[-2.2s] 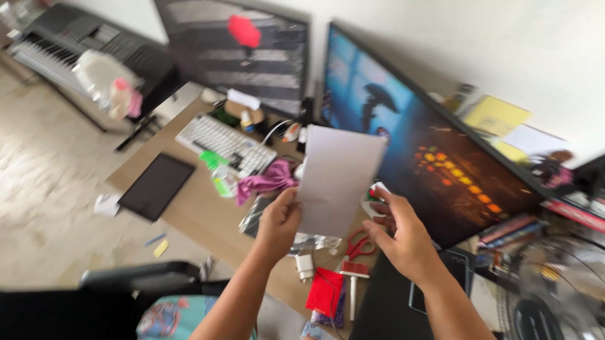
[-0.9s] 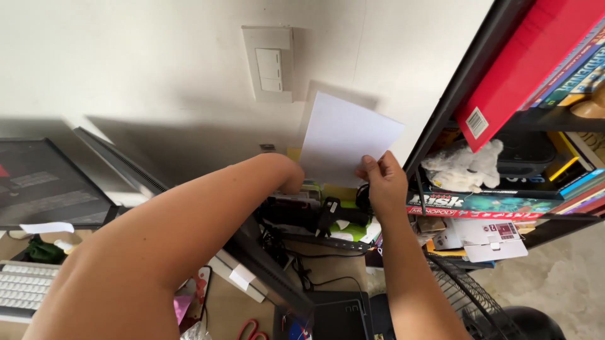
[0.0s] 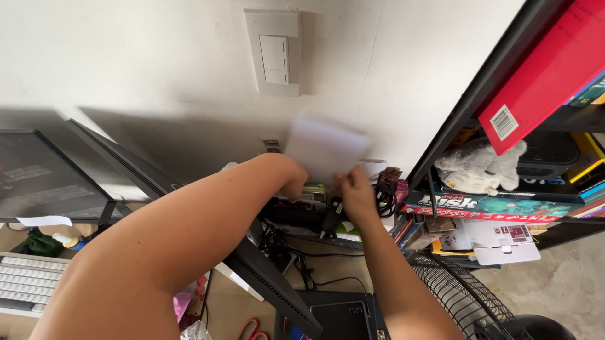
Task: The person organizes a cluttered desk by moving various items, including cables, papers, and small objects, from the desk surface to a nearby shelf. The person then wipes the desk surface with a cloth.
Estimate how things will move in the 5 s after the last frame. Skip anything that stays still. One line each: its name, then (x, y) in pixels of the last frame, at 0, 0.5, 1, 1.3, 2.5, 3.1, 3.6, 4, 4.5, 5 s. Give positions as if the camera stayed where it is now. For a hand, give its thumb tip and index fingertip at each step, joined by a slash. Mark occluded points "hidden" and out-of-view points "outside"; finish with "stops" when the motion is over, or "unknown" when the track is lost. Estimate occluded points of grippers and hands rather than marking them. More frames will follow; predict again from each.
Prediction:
white paper sheet: (323, 149) (311, 164) (297, 179) stops
clear plastic bag of small items: (196, 331) (196, 331) (196, 331) (196, 331) outside outside outside outside (414, 215) (356, 173)
left hand: (294, 199)/(290, 189) (283, 168)/(285, 165) (291, 166)/(289, 161) (305, 144)/(301, 136) outside outside outside outside (408, 330)/(394, 297) (392, 275)/(370, 238)
right hand: (340, 172)/(340, 166) (329, 167)/(327, 152) (327, 179)/(322, 175) (339, 212)/(340, 197) outside outside outside outside (445, 232)/(435, 212) (366, 162)/(364, 162)

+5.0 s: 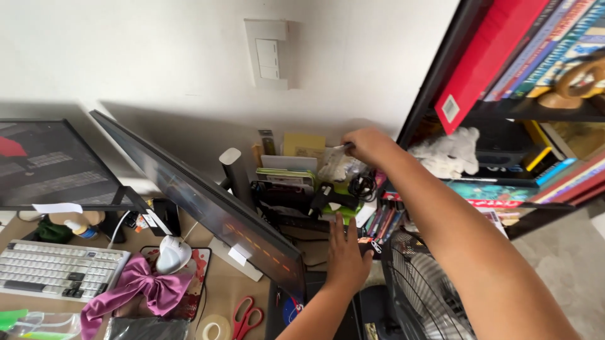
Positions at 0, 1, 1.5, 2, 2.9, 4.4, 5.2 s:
black packet in plastic wrap: (147, 330) (147, 330) (147, 330) (147, 330) outside (303, 149) hidden
left hand: (370, 251)/(351, 219) (371, 240)/(358, 207) (365, 247)/(356, 212) outside outside (292, 171)/(281, 170) (298, 178)/(285, 171)
right hand: (347, 152)/(346, 153) (330, 183)/(322, 182) (326, 167)/(323, 161) (335, 251)/(326, 233) outside (332, 144)/(317, 132) (276, 155)/(275, 152)

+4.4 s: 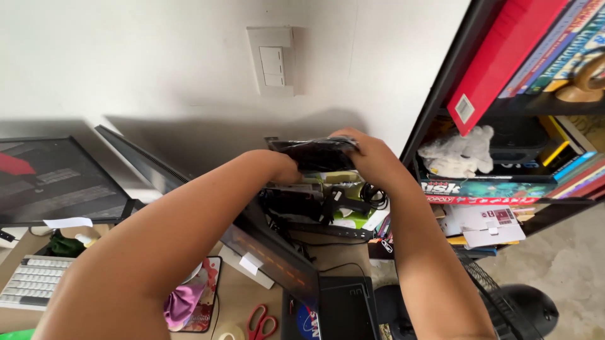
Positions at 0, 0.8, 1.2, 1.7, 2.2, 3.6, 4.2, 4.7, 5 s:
black packet in plastic wrap: (314, 154) hidden hidden (298, 173) stops
black laptop with stickers: (307, 326) (307, 326) (307, 326) (307, 326) outside outside outside stops
small black drawing tablet: (344, 314) (344, 314) (344, 314) (344, 314) (352, 322) (349, 297) (345, 303) stops
left hand: (304, 176)/(292, 175) (310, 184)/(295, 177) (276, 164)/(276, 150) (186, 320)/(189, 317) outside/(288, 339) (307, 322)/(293, 314) (298, 323)/(288, 306) (267, 333)/(266, 304) (274, 323)/(263, 307)
right hand: (344, 149)/(329, 137) (285, 160)/(284, 157) (285, 168)/(288, 170) (356, 267)/(361, 257) outside (369, 329)/(389, 323) (362, 339)/(382, 332) outside/(335, 333) outside/(321, 337)

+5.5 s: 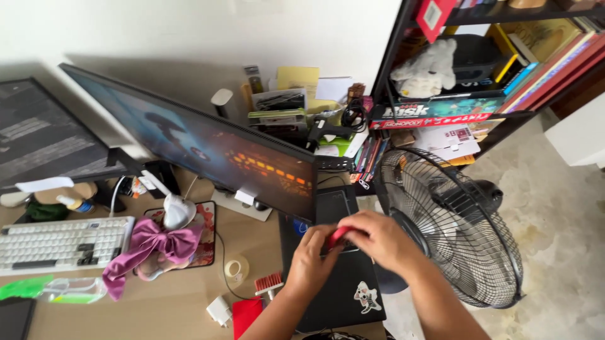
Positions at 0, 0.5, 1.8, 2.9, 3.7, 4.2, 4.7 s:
red-handled scissors: (337, 236) (368, 136) (351, 140) hidden (353, 145) stops
flat red envelope: (247, 315) (247, 315) (247, 315) (245, 319) (304, 249) (326, 151) (328, 151)
purple plastic packet: (261, 330) (261, 330) (261, 330) (261, 330) (261, 330) (261, 330) (249, 301)
thin black cable: (287, 319) (287, 319) (287, 319) (278, 303) (290, 295) stops
left hand: (340, 246)/(333, 229) (349, 245)/(350, 233) (284, 267)/(285, 259) (252, 325)/(231, 321) (249, 303)/(239, 299) unknown
right hand: (347, 233)/(338, 229) (375, 137)/(371, 129) (354, 144)/(356, 129) (277, 304)/(275, 296) (325, 240)/(319, 236) (335, 149)/(329, 148) (327, 164)/(321, 155)

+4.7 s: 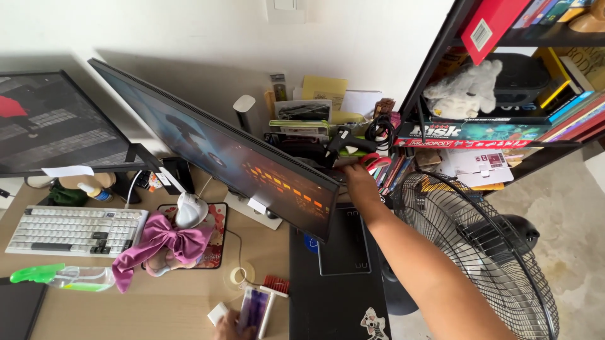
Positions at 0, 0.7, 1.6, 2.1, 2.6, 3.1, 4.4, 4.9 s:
purple plastic packet: (252, 312) (337, 267) (359, 104) (348, 111) stops
roll of clear tape: (241, 276) (241, 276) (241, 276) (241, 276) (241, 276) (237, 274) (369, 215) (363, 129)
white charger plug: (218, 314) (218, 314) (218, 314) (218, 314) (221, 314) (223, 315) (274, 144) hidden
left hand: (250, 326)/(238, 315) (333, 283)/(320, 275) (251, 279)/(248, 274) (276, 259)/(277, 254) (247, 217)/(242, 211) (224, 296)/(213, 288) (292, 168)/(296, 111) (319, 124)/(316, 97)
right hand: (347, 178)/(341, 169) (365, 258)/(355, 238) (369, 108)/(367, 103) (358, 108)/(364, 96) (342, 163)/(347, 154) (216, 293)/(211, 283) (384, 268)/(376, 235) (369, 145)/(369, 129)

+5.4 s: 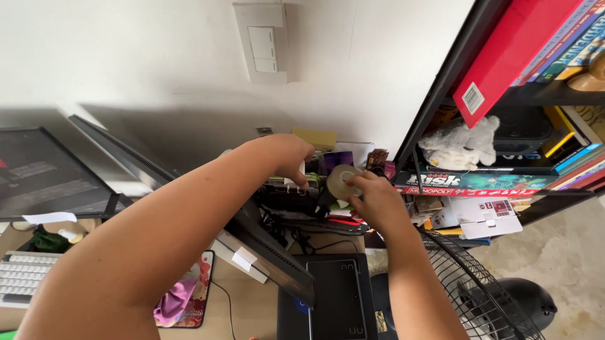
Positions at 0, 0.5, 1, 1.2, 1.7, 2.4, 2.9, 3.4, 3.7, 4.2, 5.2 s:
white charger plug: hidden hidden (316, 174) (333, 199) (366, 206) (356, 171) (356, 174) (357, 179) (357, 179) hidden hidden
left hand: (307, 188)/(305, 161) (313, 187)/(309, 154) (336, 158)/(315, 156) (339, 165)/(321, 154) (302, 186)/(293, 165) (302, 200)/(294, 177) (305, 200)/(298, 176) (204, 217)/(196, 215) (188, 306)/(197, 321) outside outside
right hand: (349, 198)/(347, 185) (338, 201)/(336, 177) (328, 175)/(333, 156) (346, 194)/(349, 187) (371, 200)/(377, 203) (354, 162)/(361, 169) (353, 168)/(360, 174) (374, 199)/(380, 190) (355, 267)/(359, 260) outside outside

